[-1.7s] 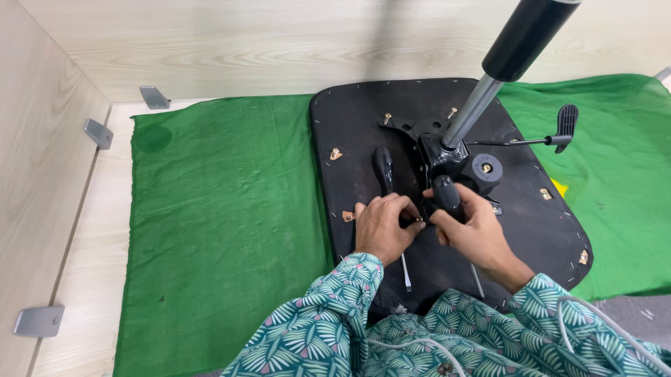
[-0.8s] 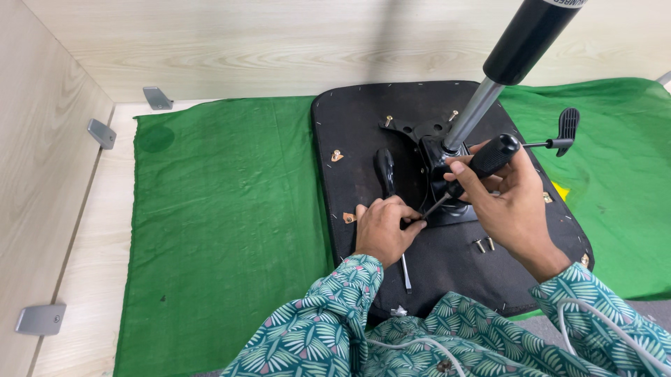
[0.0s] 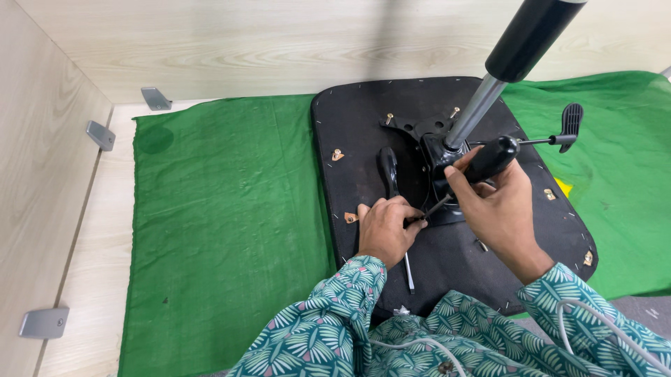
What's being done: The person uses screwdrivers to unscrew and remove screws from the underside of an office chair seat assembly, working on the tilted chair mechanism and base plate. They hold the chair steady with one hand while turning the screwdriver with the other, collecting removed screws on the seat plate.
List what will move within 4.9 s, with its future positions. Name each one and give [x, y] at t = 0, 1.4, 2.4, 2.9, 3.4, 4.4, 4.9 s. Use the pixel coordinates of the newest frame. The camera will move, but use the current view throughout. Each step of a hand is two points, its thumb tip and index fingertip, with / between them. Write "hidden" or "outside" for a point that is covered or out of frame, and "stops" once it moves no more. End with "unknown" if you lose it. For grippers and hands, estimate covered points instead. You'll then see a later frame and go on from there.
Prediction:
shorter black-handled Phillips screwdriver: [463, 181] [418, 203] [399, 212] stops
longer black-handled flathead screwdriver: [396, 209] [367, 197] [401, 172] [465, 138] [486, 145] [493, 166] [487, 159]
left hand: [425, 223]/[422, 220] [384, 204]/[381, 184] [415, 203]/[414, 183] [455, 206]/[439, 174] [440, 229]/[433, 213] [423, 224]/[427, 210] [427, 224]/[428, 213]
right hand: [449, 172]/[459, 167] [412, 202]/[427, 175] [429, 167]/[410, 180] [465, 137]/[460, 143] [479, 145]/[479, 132] [496, 155]/[494, 151] [476, 151]/[478, 147]

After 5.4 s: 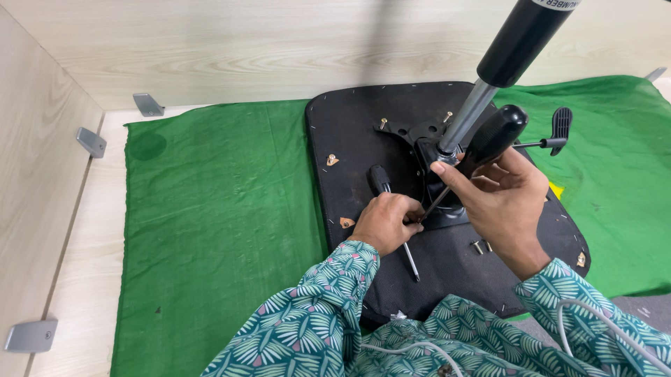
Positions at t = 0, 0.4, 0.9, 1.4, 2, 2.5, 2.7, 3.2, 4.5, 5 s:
longer black-handled flathead screwdriver: [467, 165] [472, 168] [481, 168] [481, 164] [487, 170] [466, 163] [465, 162] [476, 164] [483, 165] [471, 165]
right hand: [444, 168]/[458, 151] [456, 172]/[457, 149] [463, 162]/[466, 155] [472, 162]/[471, 141] [474, 160]/[478, 157] [450, 162]/[461, 161] [450, 162]/[459, 156] [467, 166]/[459, 156] [476, 168]/[472, 150] [454, 170]/[470, 142]

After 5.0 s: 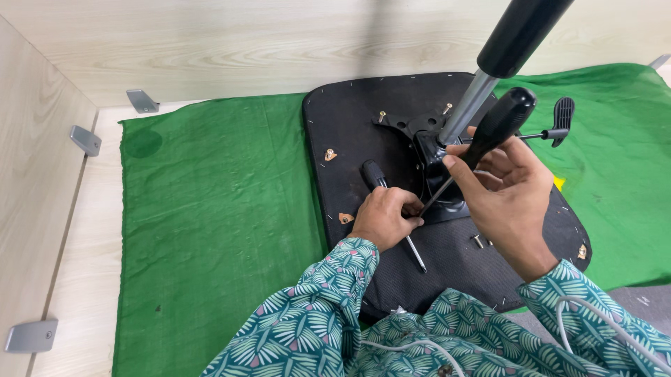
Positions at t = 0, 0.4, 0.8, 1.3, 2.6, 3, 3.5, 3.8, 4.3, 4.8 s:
longer black-handled flathead screwdriver: [471, 156] [480, 157] [469, 152] [476, 155] [443, 220] [446, 219] [449, 226] [451, 225] [449, 225] [449, 198]
right hand: [453, 161]/[469, 132] [462, 152]/[463, 146] [452, 152]/[468, 143] [459, 151]/[464, 146] [421, 213]/[417, 198] [426, 214]/[425, 212] [423, 214]/[421, 215] [426, 210]/[424, 216] [428, 214]/[423, 218] [429, 190]/[423, 182]

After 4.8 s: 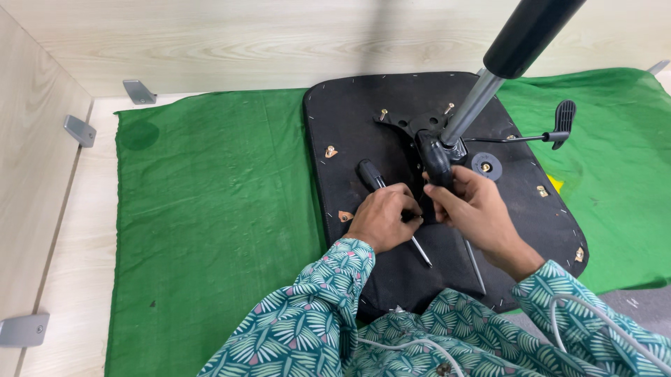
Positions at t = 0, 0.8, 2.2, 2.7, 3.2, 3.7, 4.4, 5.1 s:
longer black-handled flathead screwdriver: [450, 199] [477, 158] [476, 172] [468, 165] [465, 160] [451, 218] [448, 231] [447, 232]
left hand: [417, 222]/[416, 216] [421, 225]/[418, 216] [420, 224]/[417, 216] [421, 227]/[418, 216] [419, 226]/[414, 214] [411, 224]/[408, 215] [413, 224]/[407, 217] [414, 224]/[403, 219]
right hand: [430, 190]/[424, 182] [461, 148]/[478, 133] [458, 170]/[472, 161] [452, 169]/[478, 143] [452, 167]/[458, 136] [419, 206]/[414, 203] [423, 216]/[419, 222] [422, 217]/[418, 224]

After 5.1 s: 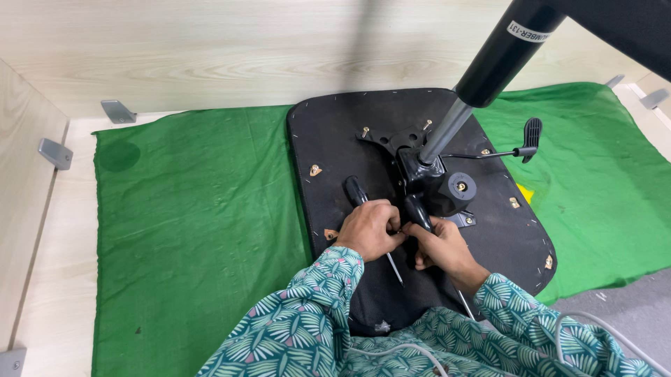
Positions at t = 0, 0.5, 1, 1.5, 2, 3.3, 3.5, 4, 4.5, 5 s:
shorter black-handled Phillips screwdriver: [371, 223] [350, 213] [348, 201] [386, 191] [409, 171] [438, 196] [428, 197] [421, 193] [431, 192] [421, 191]
longer black-handled flathead screwdriver: [434, 243] [397, 227] [385, 237] [379, 222] stops
left hand: [402, 236]/[391, 232] [366, 220]/[375, 200] [365, 210]/[374, 194] [403, 209]/[410, 192] [417, 203]/[415, 203] [405, 235]/[399, 228] stops
right hand: [410, 228]/[406, 235] [392, 219]/[396, 199] [377, 224]/[370, 204] [402, 160]/[374, 188] [412, 147]/[403, 156] [418, 170]/[436, 193] [406, 179]/[414, 199] [405, 191]/[418, 185] [418, 190]/[412, 186] [407, 194]/[420, 188]

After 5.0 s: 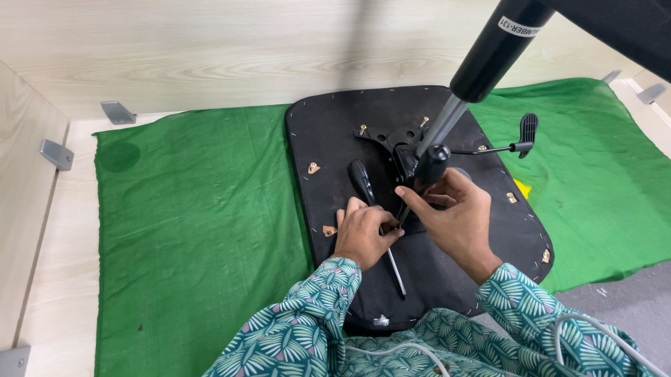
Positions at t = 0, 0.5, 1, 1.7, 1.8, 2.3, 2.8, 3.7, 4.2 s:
shorter black-handled Phillips screwdriver: [418, 190] [432, 188] [420, 192] [438, 194] [445, 201] [426, 235] [429, 237] [429, 237] [426, 232]
right hand: [403, 192]/[416, 186] [421, 194]/[423, 170] [405, 197]/[413, 186] [424, 190]/[426, 188] [417, 193]/[427, 194] [402, 223]/[402, 229] [406, 222]/[402, 228] stops

